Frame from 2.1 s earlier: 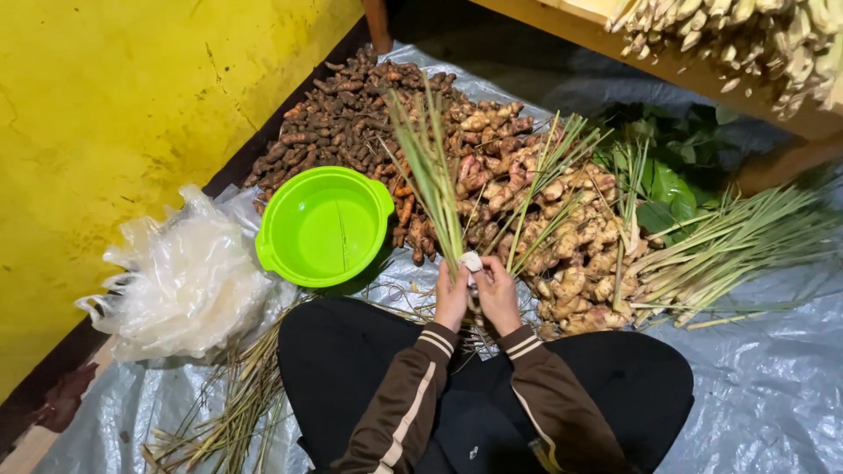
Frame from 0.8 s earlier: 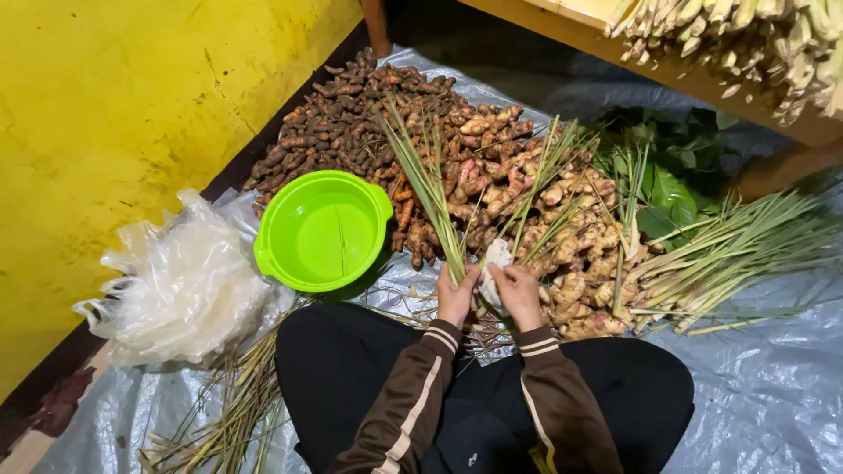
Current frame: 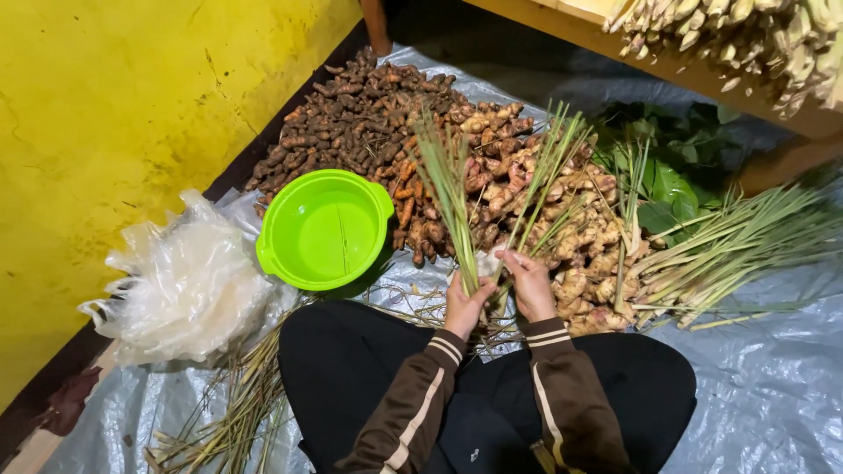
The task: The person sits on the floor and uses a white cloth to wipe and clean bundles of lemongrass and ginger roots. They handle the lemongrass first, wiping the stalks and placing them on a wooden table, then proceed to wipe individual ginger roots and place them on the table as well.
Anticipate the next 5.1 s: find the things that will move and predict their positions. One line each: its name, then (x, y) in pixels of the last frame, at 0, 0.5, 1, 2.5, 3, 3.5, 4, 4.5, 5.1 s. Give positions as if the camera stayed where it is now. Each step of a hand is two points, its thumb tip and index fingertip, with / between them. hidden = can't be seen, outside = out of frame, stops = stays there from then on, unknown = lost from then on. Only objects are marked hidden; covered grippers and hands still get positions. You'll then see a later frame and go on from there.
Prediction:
lemongrass bundle: (452, 211) (440, 212) (461, 212) (454, 203) (450, 207) (434, 204) (440, 202) (459, 217) (454, 211)
white cloth: (490, 263) (487, 263) (496, 259) (473, 281) (502, 276) (498, 271) (499, 248) (505, 252) (477, 259)
long lemongrass stalk: (539, 201) (539, 201) (539, 201) (539, 201) (539, 201) (524, 189) (520, 190) (510, 201) (485, 203)
left hand: (494, 284)/(479, 275) (484, 275)/(470, 272) (482, 266)/(471, 262) (472, 249)/(470, 254) (466, 255)/(463, 258) (462, 259)/(457, 255) (464, 261)/(456, 259) (477, 290)/(464, 281) (475, 282)/(462, 270)
right hand: (507, 250)/(502, 248) (492, 266)/(495, 258) (500, 257)/(506, 252) (478, 284)/(478, 272) (518, 252)/(515, 241) (511, 230)/(524, 221) (525, 213)/(513, 203) (533, 211)/(533, 199) (466, 270)/(474, 265)

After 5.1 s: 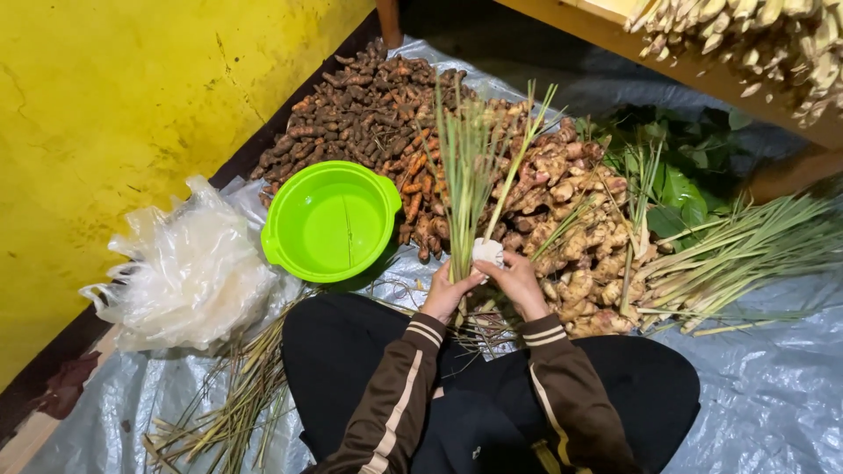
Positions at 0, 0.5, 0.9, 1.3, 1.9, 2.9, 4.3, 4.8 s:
lemongrass bundle: (465, 204) (485, 209) (463, 215) (441, 212) (443, 204) (456, 199) (469, 209) (466, 213)
white cloth: (487, 253) (521, 218) (527, 211) (487, 251) (484, 266) (508, 275) (491, 266) (504, 245)
long lemongrass stalk: (504, 195) (532, 191) (541, 188) (510, 186) (455, 178) hidden hidden hidden
short lemongrass stalk: (556, 233) (556, 233) (556, 233) (556, 233) (556, 233) (556, 233) (514, 214) (519, 222)
left hand: (485, 276)/(472, 263) (496, 282)/(488, 271) (480, 276)/(481, 273) (472, 263)/(470, 267) (467, 258)/(464, 258) (483, 269)/(469, 257) (484, 281)/(476, 269) (488, 275)/(479, 268)
right hand: (476, 263)/(484, 258) (515, 210)/(521, 216) (520, 199)/(527, 208) (474, 257)/(484, 260) (467, 286)/(476, 264) (501, 285)/(510, 280) (485, 261)/(490, 254) (517, 234)/(522, 231)

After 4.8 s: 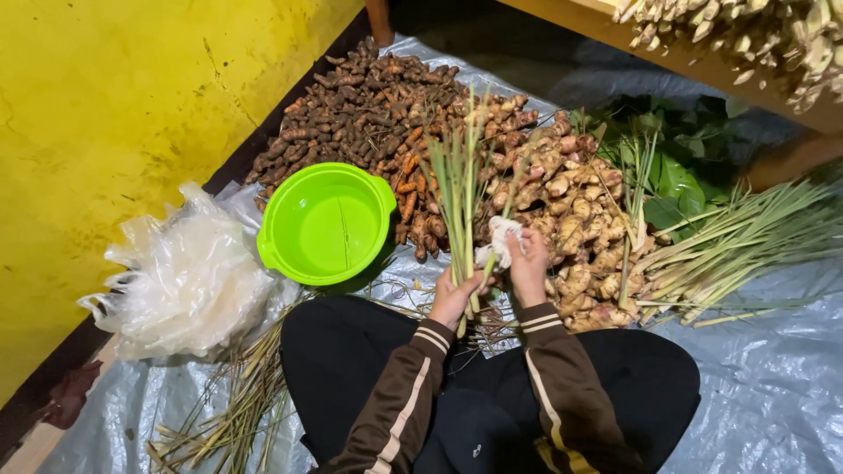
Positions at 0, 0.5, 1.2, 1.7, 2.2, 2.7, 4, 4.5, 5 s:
lemongrass bundle: (460, 211) (447, 204) (510, 204) (500, 204) (452, 207) (465, 173) outside outside outside
white cloth: (499, 242) (485, 295) hidden hidden hidden hidden hidden hidden hidden
short lemongrass stalk: (504, 221) (474, 231) hidden hidden hidden hidden hidden hidden hidden
left hand: (483, 273)/(474, 265) (472, 265)/(461, 251) (447, 262)/(480, 270) (416, 270)/(459, 263) (467, 248)/(480, 248) (500, 208)/(504, 218) (718, 48)/outside (688, 49)/(709, 0) (684, 47)/outside
right hand: (512, 231)/(516, 228) (484, 290)/(484, 277) (485, 235)/(483, 227) (471, 243)/(470, 238) (457, 285)/(464, 290) (487, 273)/(493, 244) outside (779, 17)/(775, 15) (778, 11)/(762, 22)

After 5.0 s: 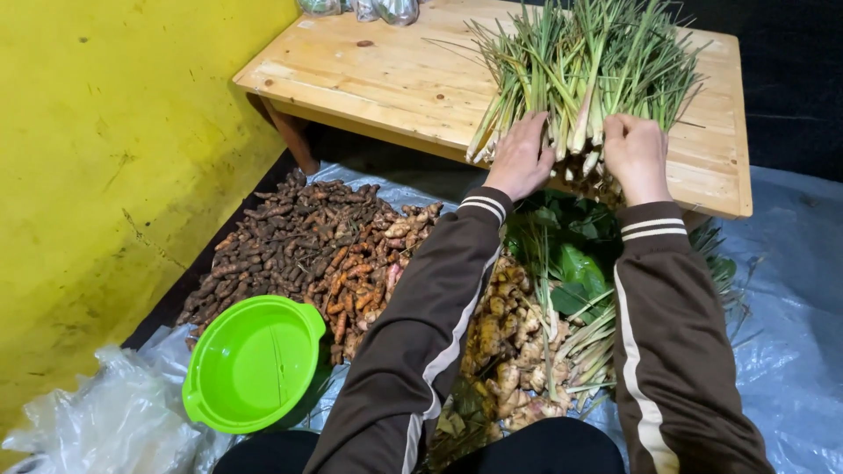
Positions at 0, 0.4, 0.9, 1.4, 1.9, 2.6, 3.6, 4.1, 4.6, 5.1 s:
white cloth: hidden hidden (448, 423) (448, 423) (412, 401) (446, 378) (440, 380) (436, 367) (393, 410) (395, 408)
slender pinkish ginger root: hidden hidden hidden hidden hidden hidden (425, 293) (417, 348) (398, 388) (404, 389)
left hand: (549, 150)/(546, 112) (518, 183)/(524, 144) (472, 267)/(479, 229) (454, 272)/(460, 248) (408, 346)/(400, 337) (408, 395)/(412, 400) (444, 305)/(431, 284) (410, 370)/(414, 358) (393, 393)/(402, 380) (398, 397)/(405, 385)
right hand: (611, 121)/(605, 127) (616, 129)/(613, 116) (593, 159)/(618, 123) (599, 190)/(617, 156) (428, 404)/(425, 374) (479, 338)/(474, 332) (457, 365)/(461, 332) (450, 348)/(474, 315) (420, 363)/(414, 350) (429, 358)/(421, 356)

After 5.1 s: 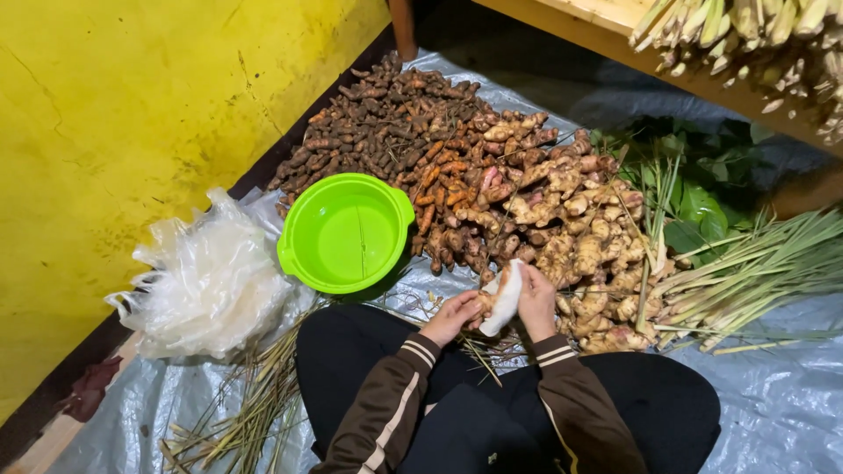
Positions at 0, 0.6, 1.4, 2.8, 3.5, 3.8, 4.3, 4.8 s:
white cloth: (503, 298) (501, 289) (515, 285) (474, 299) (473, 304) (485, 287) (483, 232) (497, 262)
slender pinkish ginger root: (487, 296) (488, 296) (491, 284) (452, 277) (446, 275) (448, 269) (440, 270) (437, 266)
knobby tan ginger root: hidden hidden hidden hidden hidden hidden (490, 230) (478, 243)
left hand: (478, 303)/(487, 294) (479, 303)/(486, 296) (480, 299)/(482, 285) (453, 281)/(454, 261) (448, 276)/(447, 256) (447, 268)/(442, 246) (449, 274)/(440, 263) (453, 270)/(438, 260)
right hand: (521, 270)/(511, 267) (508, 272)/(500, 259) (526, 260)/(519, 253) (477, 297)/(480, 285) (478, 294)/(470, 288) (491, 276)/(484, 271) (487, 238)/(488, 222) (503, 262)/(491, 238)

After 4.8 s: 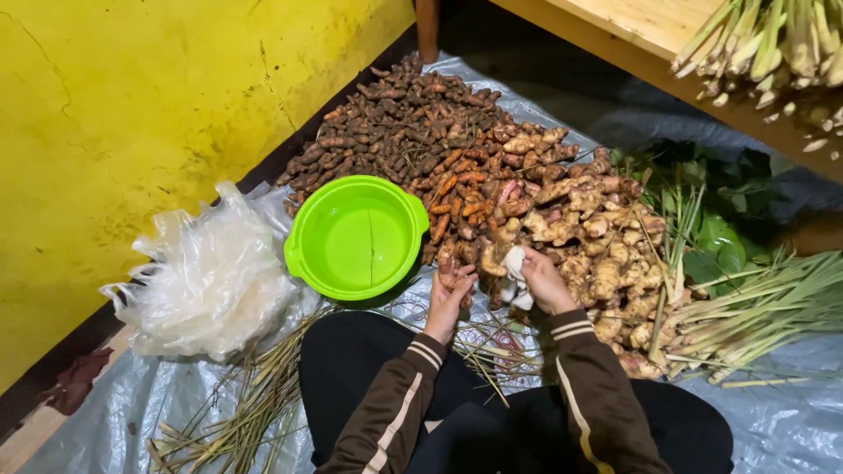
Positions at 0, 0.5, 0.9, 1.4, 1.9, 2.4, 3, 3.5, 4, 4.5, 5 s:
white cloth: (516, 274) (517, 283) (528, 287) (562, 272) (526, 260) (551, 274) (532, 276) (549, 286) (511, 316) (522, 288) (517, 282)
slender pinkish ginger root: (453, 274) (460, 277) (456, 277) (453, 280) (459, 280) (464, 277) (486, 273) (486, 278) (475, 270) stops
knobby tan ginger root: (497, 253) (501, 270) (507, 312) (507, 312) (507, 312) (507, 312) (507, 312) (521, 298) (506, 285) (508, 302) (508, 307)
left hand: (470, 279)/(455, 268) (475, 279)/(462, 271) (469, 282)/(456, 277) (468, 282)/(454, 275) (474, 284)/(461, 274) (488, 284)/(472, 274) (522, 289)/(493, 275) (519, 285)/(495, 274) (492, 272)/(473, 252) (512, 280)/(490, 275) (510, 287)/(494, 274)
right hand: (518, 274)/(508, 248) (519, 286)/(517, 267) (535, 282)/(535, 277) (582, 267)/(574, 252) (524, 260)/(535, 248) (556, 269)/(552, 252) (530, 282)/(527, 262) (551, 272)/(544, 275) (517, 274)/(509, 277) (520, 288)/(522, 271) (520, 294)/(516, 275)

